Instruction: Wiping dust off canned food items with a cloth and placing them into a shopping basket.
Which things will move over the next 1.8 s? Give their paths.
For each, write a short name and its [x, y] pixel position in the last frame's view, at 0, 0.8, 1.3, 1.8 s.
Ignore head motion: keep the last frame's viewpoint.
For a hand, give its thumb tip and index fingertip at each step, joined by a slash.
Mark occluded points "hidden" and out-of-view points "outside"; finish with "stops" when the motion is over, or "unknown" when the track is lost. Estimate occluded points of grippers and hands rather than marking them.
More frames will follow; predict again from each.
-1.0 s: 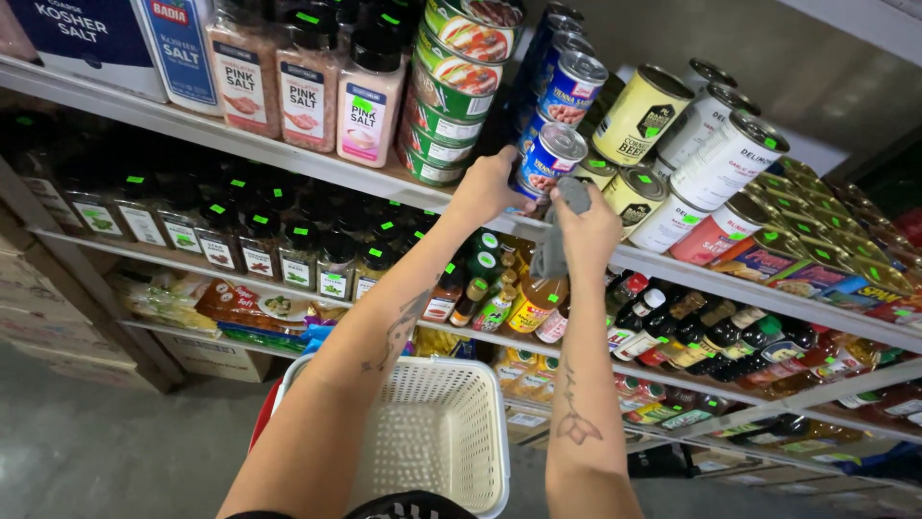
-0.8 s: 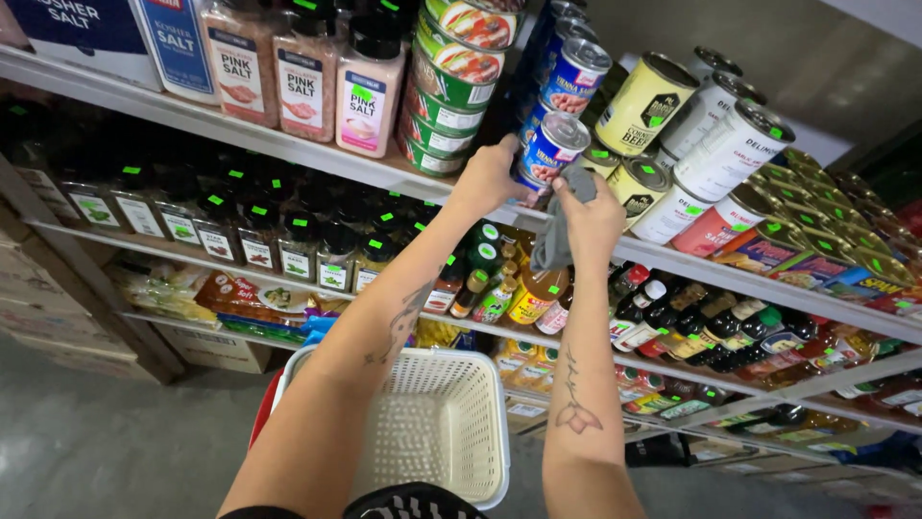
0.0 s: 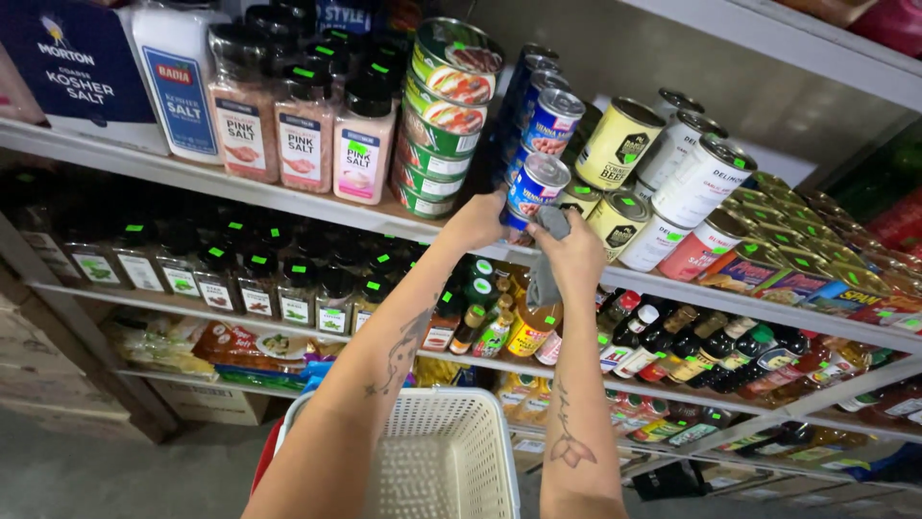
gray cloth: [546, 257] [546, 232] [444, 169] [447, 163]
flat green food can: [457, 61] [457, 61] [436, 43] [455, 41]
left hand: [517, 233]/[509, 200] [455, 187]/[467, 150] [413, 44]/[383, 12] [443, 54]/[405, 22]
right hand: [529, 225]/[559, 218] [545, 199]/[562, 191] [416, 111]/[484, 38] [427, 102]/[502, 57]

